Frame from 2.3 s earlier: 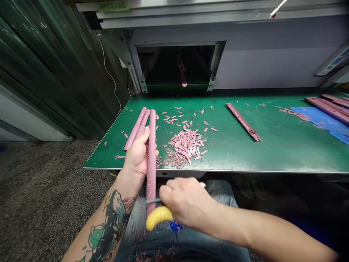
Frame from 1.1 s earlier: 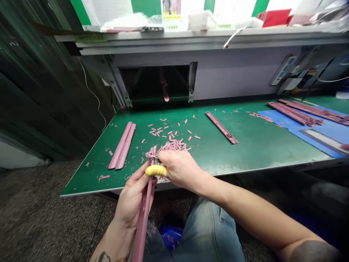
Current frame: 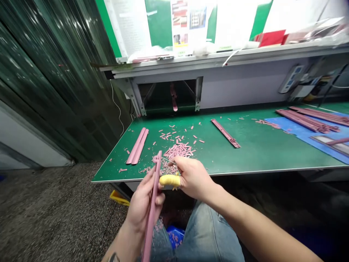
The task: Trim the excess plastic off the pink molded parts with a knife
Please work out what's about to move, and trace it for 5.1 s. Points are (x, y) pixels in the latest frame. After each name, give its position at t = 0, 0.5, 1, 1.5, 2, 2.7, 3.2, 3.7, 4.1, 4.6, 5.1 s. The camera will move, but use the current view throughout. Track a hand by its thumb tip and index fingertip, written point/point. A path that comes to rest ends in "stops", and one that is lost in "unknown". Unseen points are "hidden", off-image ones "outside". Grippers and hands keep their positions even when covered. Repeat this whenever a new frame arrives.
small trimming knife: (172, 162) (178, 203) (194, 198) (169, 201) (186, 184) (179, 172) (170, 181) (172, 180) (171, 175) (172, 174) (186, 146)
long pink molded part: (153, 207) (165, 242) (145, 210) (117, 167) (94, 157) (134, 161) (127, 155) (130, 192) (137, 197) (133, 193) (134, 190)
left hand: (157, 172)/(158, 163) (168, 214)/(166, 198) unknown
right hand: (162, 178)/(171, 169) (170, 212)/(184, 208) (195, 202)/(187, 188) (171, 205)/(172, 206) (172, 199)/(170, 191) (182, 177)/(176, 176) (167, 181)/(177, 184) (171, 177)/(178, 184) (165, 178)/(176, 179) (167, 175)/(176, 177) (176, 151)/(173, 154)

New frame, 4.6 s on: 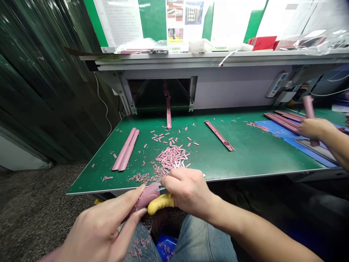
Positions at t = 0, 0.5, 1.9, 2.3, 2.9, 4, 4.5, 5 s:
small trimming knife: (164, 187) (181, 153) (210, 134) (202, 142) (181, 165) (162, 171) (169, 163) (166, 166)
long pink molded part: (112, 222) (116, 216) (221, 145) (249, 143) stops
long pink molded part: (168, 114) (168, 114) (168, 114) (164, 116) (157, 175) hidden (126, 195) hidden
right hand: (158, 189)/(169, 190) (169, 160)/(166, 163) (202, 135)/(204, 133) (163, 124)/(166, 125) (158, 165)/(158, 171) (167, 178)/(153, 168) (171, 170)/(160, 161) (158, 172)/(162, 170)

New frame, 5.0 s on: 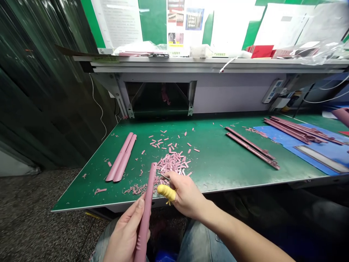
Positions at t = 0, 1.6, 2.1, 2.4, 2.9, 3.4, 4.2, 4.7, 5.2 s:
small trimming knife: (167, 178) (164, 170) (173, 171) (167, 171) outside (165, 168) (164, 173) (164, 176) (150, 233)
long pink molded part: hidden (152, 209) (149, 214) (151, 214) (139, 208) (141, 215) (149, 209) (133, 216) (92, 195)
right hand: (159, 187)/(163, 183) (166, 174)/(164, 168) (165, 175)/(168, 175) (154, 185)/(170, 178) outside (161, 176)/(156, 177) (155, 181)/(162, 191) (166, 187)/(157, 181) (153, 238)/(151, 237)

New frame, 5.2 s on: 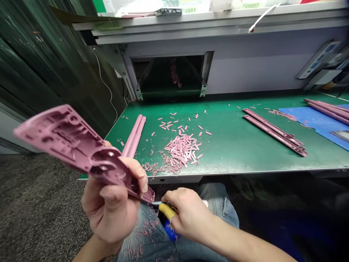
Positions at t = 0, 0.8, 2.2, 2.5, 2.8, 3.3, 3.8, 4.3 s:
small trimming knife: (161, 204) (183, 187) (176, 180) (171, 183) (176, 186) (166, 192) (158, 196) (158, 199)
long pink molded part: (101, 162) (128, 166) (136, 206) (126, 179) (118, 157) (144, 180) (146, 170) (146, 172)
left hand: (120, 180)/(114, 148) (149, 176)/(133, 155) (152, 204)/(163, 179) unknown
right hand: (164, 208)/(162, 207) (165, 199)/(171, 199) (170, 182)/(182, 185) (170, 181)/(180, 186) (170, 195)/(177, 184) (190, 169)/(185, 177) (143, 237)/(164, 205) (149, 235)/(164, 206)

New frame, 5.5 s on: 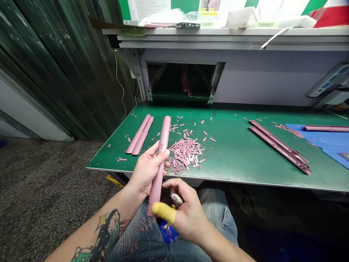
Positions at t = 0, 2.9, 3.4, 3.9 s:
small trimming knife: (176, 197) (187, 158) (193, 164) (193, 159)
long pink molded part: (160, 164) (255, 133) stops
long pink molded part: (187, 85) hidden hidden (151, 183)
right hand: (167, 192)/(170, 182) (187, 167)/(183, 159) (196, 166)/(188, 167) (188, 171)/(187, 167)

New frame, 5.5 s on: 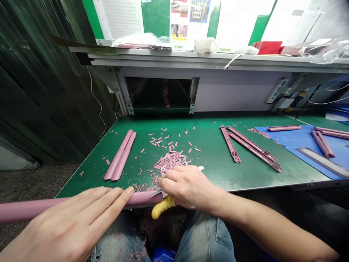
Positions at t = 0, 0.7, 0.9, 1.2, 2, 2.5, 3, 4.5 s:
small trimming knife: (160, 191) (171, 173) (172, 170) (160, 171) (163, 192) (159, 167) (160, 239) (154, 233)
long pink molded part: hidden hidden (135, 216) (144, 221) (128, 210) (143, 226) (131, 209) (104, 192)
right hand: (159, 194)/(168, 188) (167, 182)/(163, 173) (171, 177)/(164, 179) (149, 185)/(165, 178) (144, 222)/(157, 204) (149, 184)/(162, 177) outside/(157, 242) (154, 239)/(153, 230)

